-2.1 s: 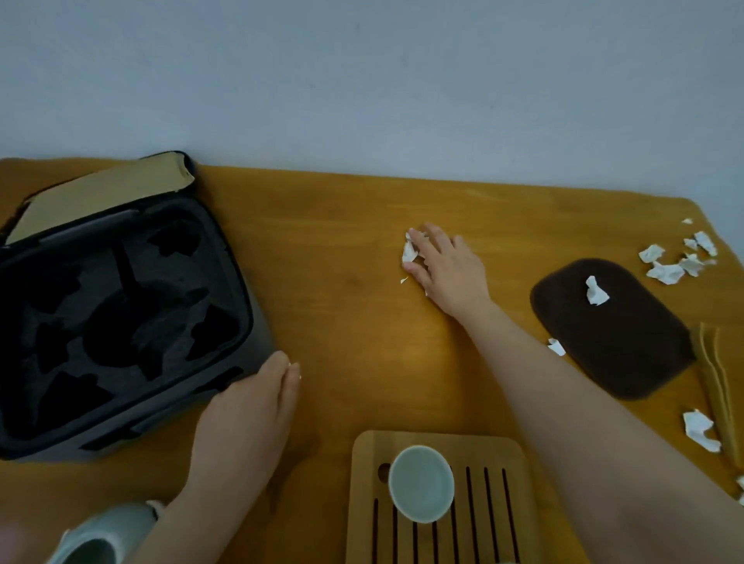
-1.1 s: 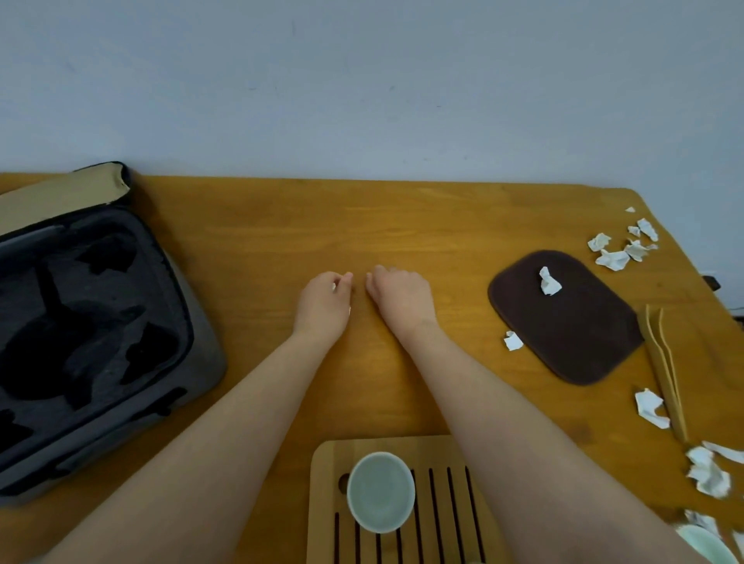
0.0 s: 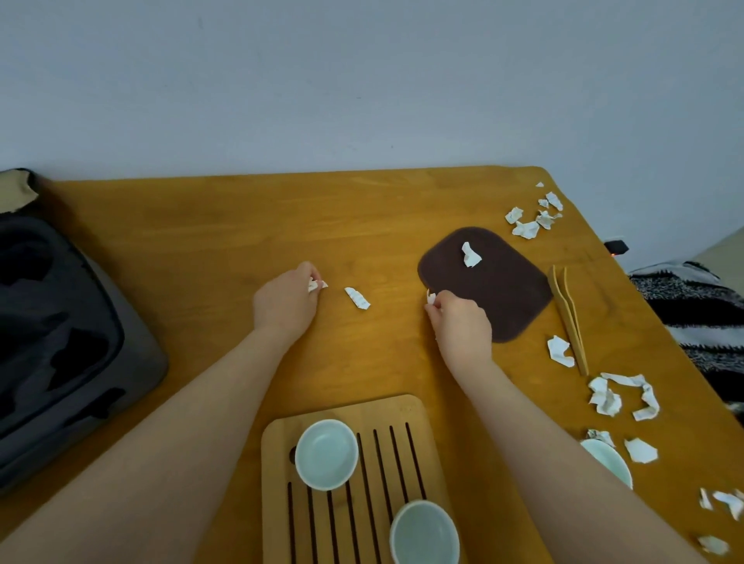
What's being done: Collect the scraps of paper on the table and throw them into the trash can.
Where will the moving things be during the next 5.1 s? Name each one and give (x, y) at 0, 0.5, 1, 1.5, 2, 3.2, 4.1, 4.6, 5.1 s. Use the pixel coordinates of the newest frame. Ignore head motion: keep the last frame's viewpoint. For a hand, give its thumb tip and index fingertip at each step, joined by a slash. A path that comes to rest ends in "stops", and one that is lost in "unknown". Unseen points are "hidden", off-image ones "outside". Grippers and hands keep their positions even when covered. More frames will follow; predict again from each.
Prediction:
bunch of white paper scraps: (315, 285) (291, 276) (283, 284) (284, 308) (425, 422) outside outside outside outside
bunch of white paper scraps: (431, 298) (358, 296) (310, 282) (398, 310) (534, 415) outside outside outside outside
left hand: (315, 275)/(314, 279) (291, 271)/(310, 268) (286, 279)/(292, 280) (291, 301)/(290, 293) (437, 418)/(421, 398) outside outside outside outside
right hand: (428, 297)/(439, 306) (348, 299)/(364, 272) (316, 278)/(328, 275) (398, 284)/(410, 302) (504, 375)/(506, 386) outside outside outside outside

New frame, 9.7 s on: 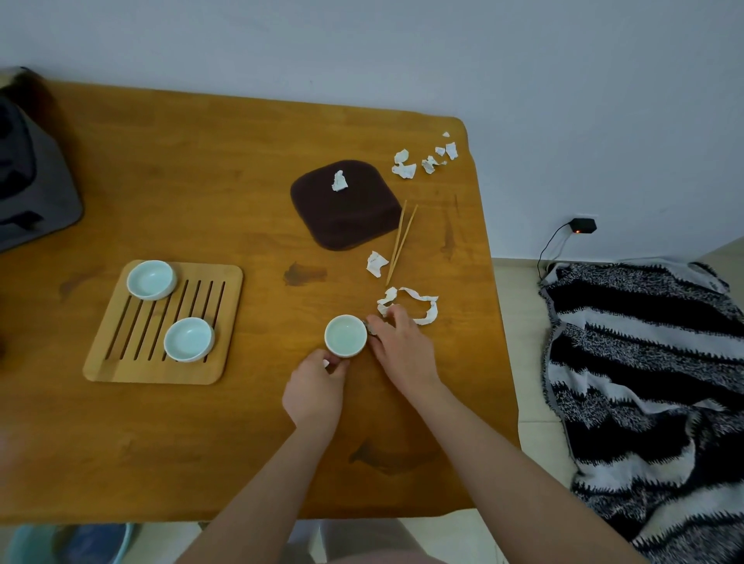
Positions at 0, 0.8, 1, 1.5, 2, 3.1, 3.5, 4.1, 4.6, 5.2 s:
handful of white paper scraps: (327, 363) (304, 361) (307, 365) (292, 370) hidden (342, 242) (355, 323) (399, 307) (431, 295) (422, 267)
torn white paper scraps: (381, 319) (404, 295) (413, 294) (411, 297) (405, 292) (412, 311) (415, 320) (411, 301) hidden hidden
crumpled white paper scrap: (377, 264) (377, 264) (377, 264) (377, 264) (377, 264) (345, 248) hidden hidden hidden hidden
left hand: (343, 354)/(334, 360) (321, 362)/(326, 368) (311, 357)/(316, 351) (301, 345)/(298, 359) (322, 264)/(327, 294) (337, 239)/(340, 256) (350, 319)/(370, 327) (401, 314)/(422, 315) (418, 285)/(441, 270) (409, 252)/(420, 240)
right hand: (372, 336)/(372, 316) (373, 323)/(382, 299) (372, 319)/(383, 316) (417, 279)/(422, 286) (410, 301)/(415, 301) (402, 315)/(406, 323) (428, 273)/(415, 295) (408, 275)/(391, 260) (411, 277)/(402, 278) (412, 255)/(384, 237)

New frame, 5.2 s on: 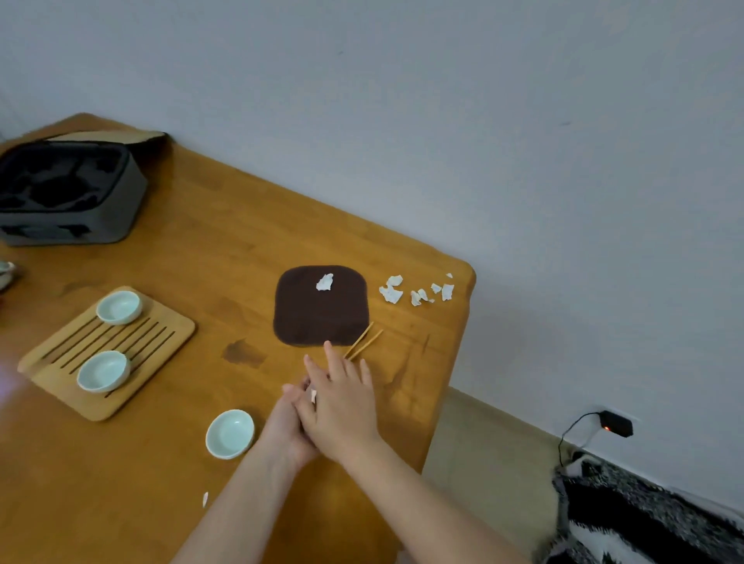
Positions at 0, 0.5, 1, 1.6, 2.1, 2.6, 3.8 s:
handful of white paper scraps: (313, 395) (351, 338) (323, 300) (324, 279) (327, 282) (326, 274) (311, 347)
cluster of small white paper scraps: (415, 292) (415, 292) (415, 292) (397, 293) (383, 288) (388, 251) (411, 275)
left hand: (316, 374)/(335, 366) (355, 318)/(376, 327) (324, 283)/(335, 306) (334, 269)/(302, 281) (325, 274)/(317, 283) (318, 264)/(327, 280) (301, 338)/(314, 337)
right hand: (291, 380)/(306, 349) (366, 328)/(364, 295) (407, 305)/(429, 273) (393, 299)/(398, 266) (381, 287)/(379, 278) (380, 246)/(391, 258) (408, 272)/(415, 272)

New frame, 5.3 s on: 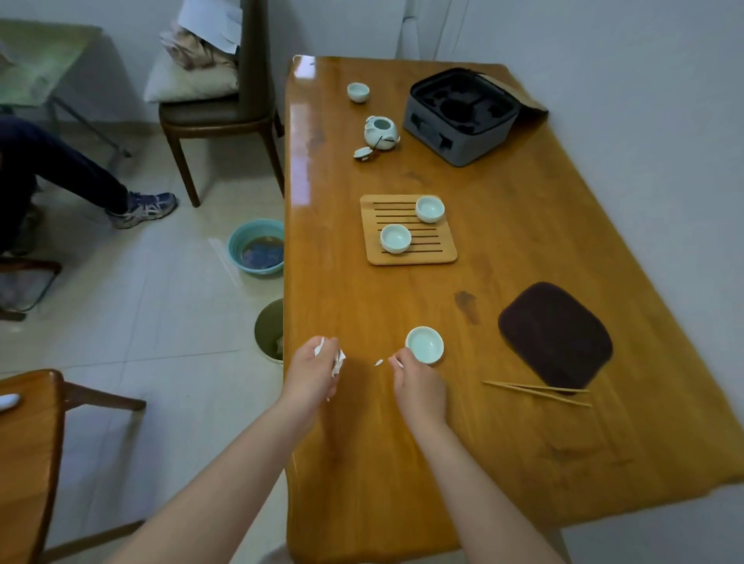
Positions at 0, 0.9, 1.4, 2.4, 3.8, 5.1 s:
handful of white paper scraps: (334, 359) (305, 330) (264, 298) (236, 233) (284, 310) hidden
cluster of small white paper scraps: (398, 363) (385, 348) (377, 340) (257, 246) (289, 319) hidden
left hand: (333, 336)/(338, 353) (311, 311)/(314, 323) (265, 282)/(272, 292) (244, 230)/(241, 232) (279, 299)/(279, 306) (251, 117)/(263, 98)
right hand: (393, 358)/(396, 362) (385, 410)/(390, 382) (374, 332)/(375, 337) (258, 236)/(253, 238) (304, 319)/(300, 330) (291, 132)/(294, 129)

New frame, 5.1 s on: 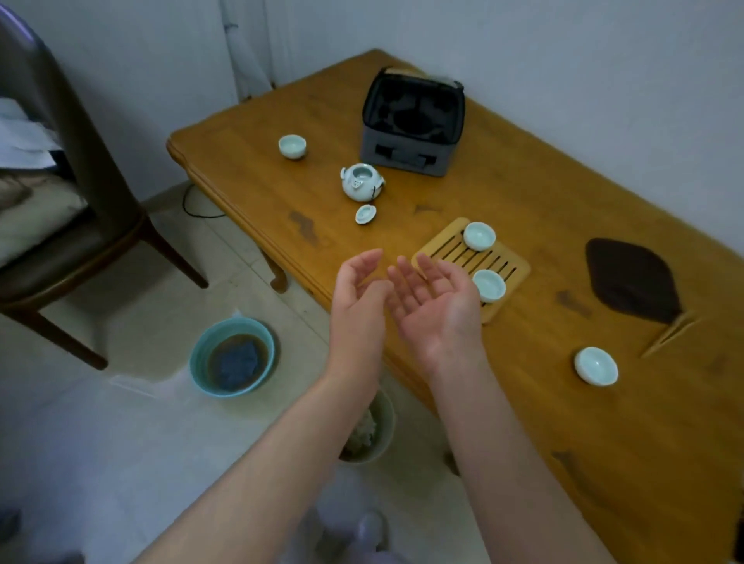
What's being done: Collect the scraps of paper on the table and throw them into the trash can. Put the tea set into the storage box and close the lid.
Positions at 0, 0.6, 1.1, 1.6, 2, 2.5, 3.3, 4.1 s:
pale green teacup: (292, 147) (292, 147) (292, 147) (292, 147) (303, 137) (369, 101) (390, 124) (389, 130)
left hand: (388, 280)/(388, 248) (328, 170)/(333, 146) (304, 165)/(303, 147) (291, 155)/(302, 141) (298, 149)/(292, 143) (363, 105)/(370, 98) (390, 121)/(397, 119) (392, 125)/(405, 116)
right hand: (431, 265)/(411, 255) (396, 185)/(386, 182) (422, 187)/(417, 186) (427, 189)/(423, 191) (410, 178)/(410, 182) (414, 149)/(411, 147) (427, 131)/(426, 135) (473, 166)/(475, 172)

